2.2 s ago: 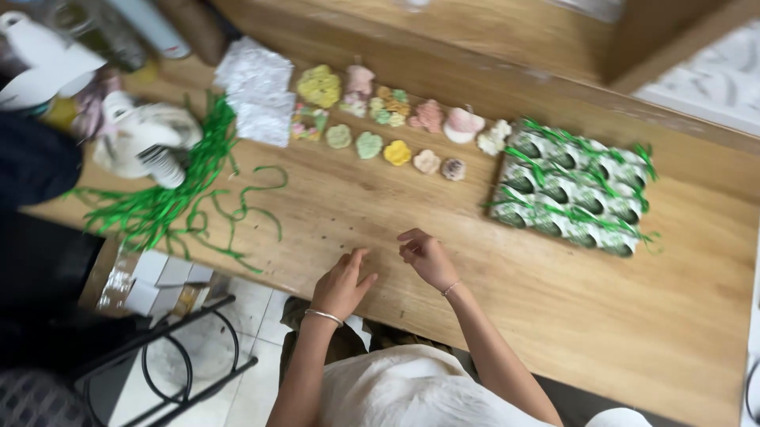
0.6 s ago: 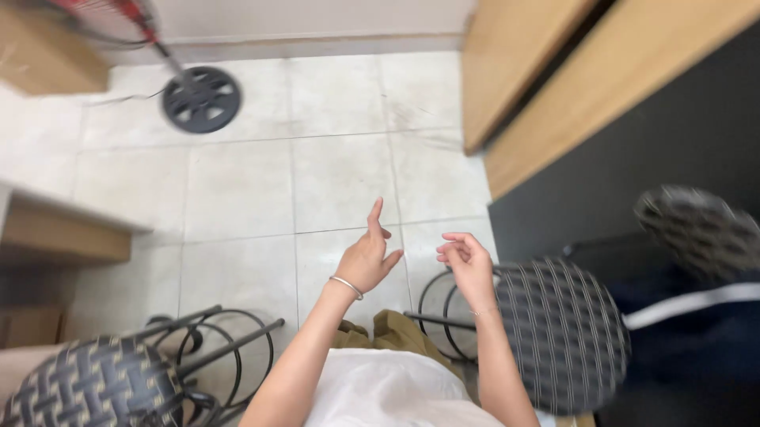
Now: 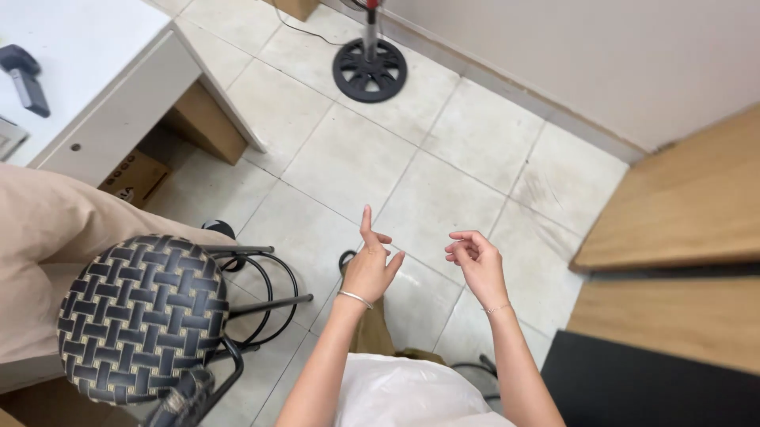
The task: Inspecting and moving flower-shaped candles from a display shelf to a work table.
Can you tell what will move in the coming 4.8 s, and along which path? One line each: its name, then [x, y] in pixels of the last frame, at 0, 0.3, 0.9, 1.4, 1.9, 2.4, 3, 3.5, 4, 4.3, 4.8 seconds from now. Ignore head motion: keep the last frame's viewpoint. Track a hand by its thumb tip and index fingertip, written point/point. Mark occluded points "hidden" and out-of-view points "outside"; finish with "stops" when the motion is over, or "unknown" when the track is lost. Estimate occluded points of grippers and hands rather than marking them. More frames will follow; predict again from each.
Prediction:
left hand: [401, 256]/[361, 210] [350, 162]/[302, 119] [260, 68]/[215, 46] outside outside outside outside outside outside outside outside
right hand: [456, 246]/[451, 238] [404, 154]/[398, 150] [309, 26]/[303, 26] outside outside outside outside outside outside outside outside

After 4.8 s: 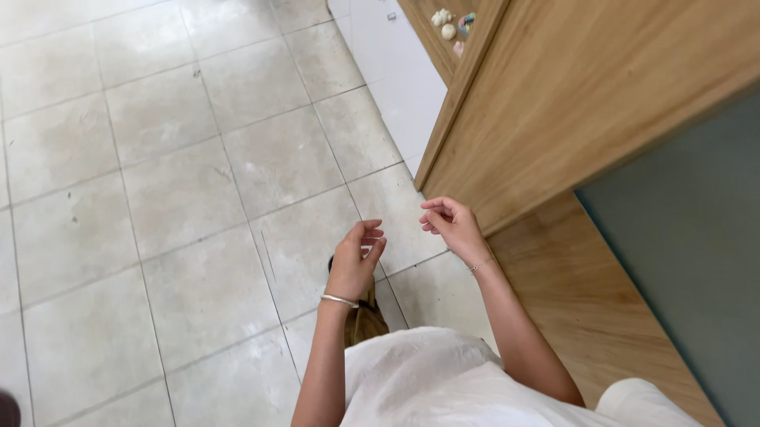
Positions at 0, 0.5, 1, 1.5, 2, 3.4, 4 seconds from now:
cream flower-shaped candle: hidden outside outside outside outside outside [392, 27]
left hand: [383, 238]/[379, 223] [331, 80]/[332, 70] outside outside outside outside outside
right hand: [430, 211]/[423, 206] [378, 82]/[373, 81] outside outside outside outside [370, 6]/[390, 16]

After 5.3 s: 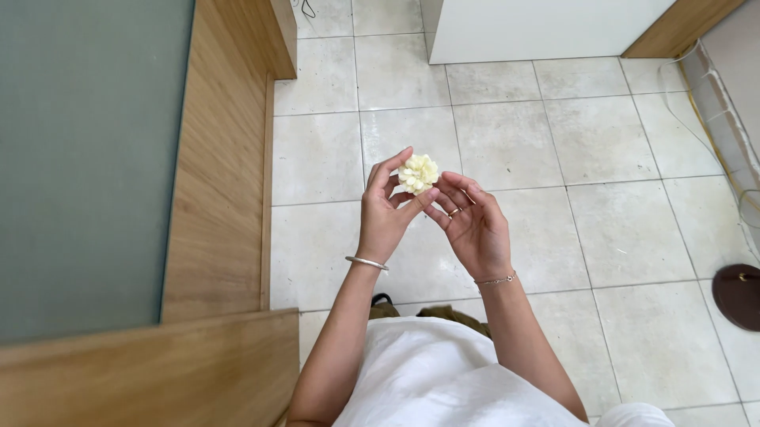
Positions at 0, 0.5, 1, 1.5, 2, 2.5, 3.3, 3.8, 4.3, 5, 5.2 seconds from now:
cream flower-shaped candle: [418, 173] [413, 26] outside outside outside outside outside outside outside outside outside
left hand: [434, 191]/[411, 149] [420, 20]/outside outside outside outside outside outside outside outside outside outside
right hand: [476, 188]/[448, 175] [442, 14]/[426, 5] outside outside outside outside outside outside outside outside outside

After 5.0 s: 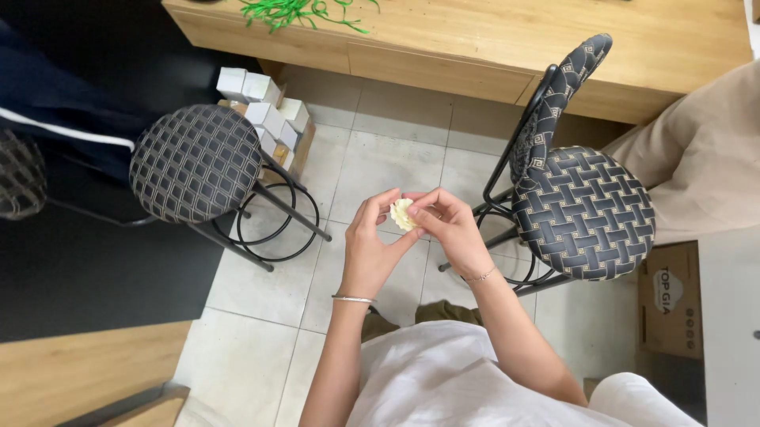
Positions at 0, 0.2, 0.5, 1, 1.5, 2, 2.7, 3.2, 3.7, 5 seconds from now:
cream flower-shaped candle: [404, 213] [390, 154] [385, 50] outside outside outside outside outside outside outside
left hand: [420, 229]/[396, 190] [412, 190]/[392, 152] [402, 111]/[388, 80] outside outside outside outside outside outside outside
right hand: [415, 210]/[414, 210] [422, 171]/[416, 165] [426, 97]/[405, 97] outside outside outside outside outside/[510, 11] outside/[510, 9] [481, 19]/[478, 19]

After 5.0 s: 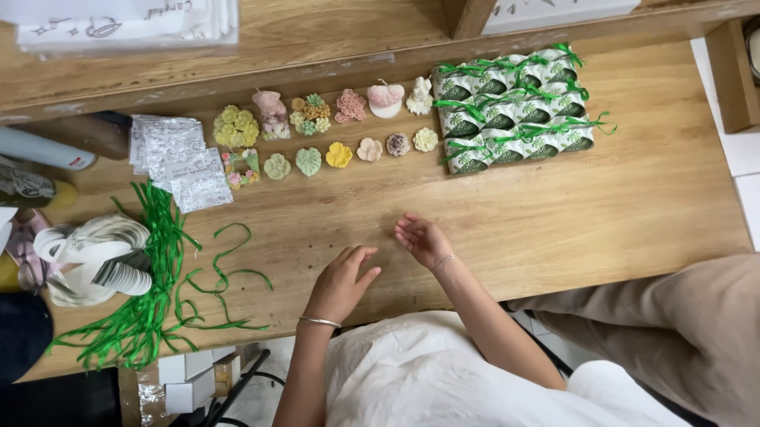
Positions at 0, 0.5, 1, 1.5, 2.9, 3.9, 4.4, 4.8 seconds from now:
left hand: [379, 268]/[372, 252] [389, 265]/[378, 249] [315, 331]/[292, 313] outside outside outside outside outside
right hand: [411, 224]/[407, 214] [406, 222]/[399, 215] [342, 243]/[331, 239] outside outside outside outside outside

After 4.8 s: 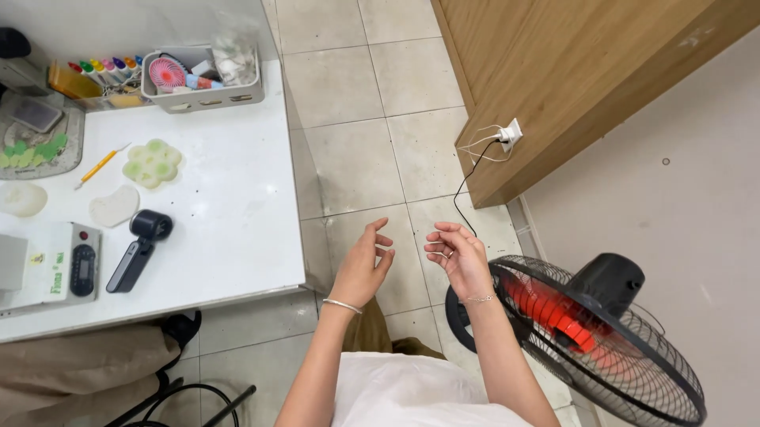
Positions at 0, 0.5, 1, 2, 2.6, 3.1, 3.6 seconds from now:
left hand: [392, 253]/[385, 221] [378, 71]/[370, 42] outside outside outside outside outside
right hand: [447, 233]/[438, 227] [438, 70]/[431, 68] outside outside outside outside outside

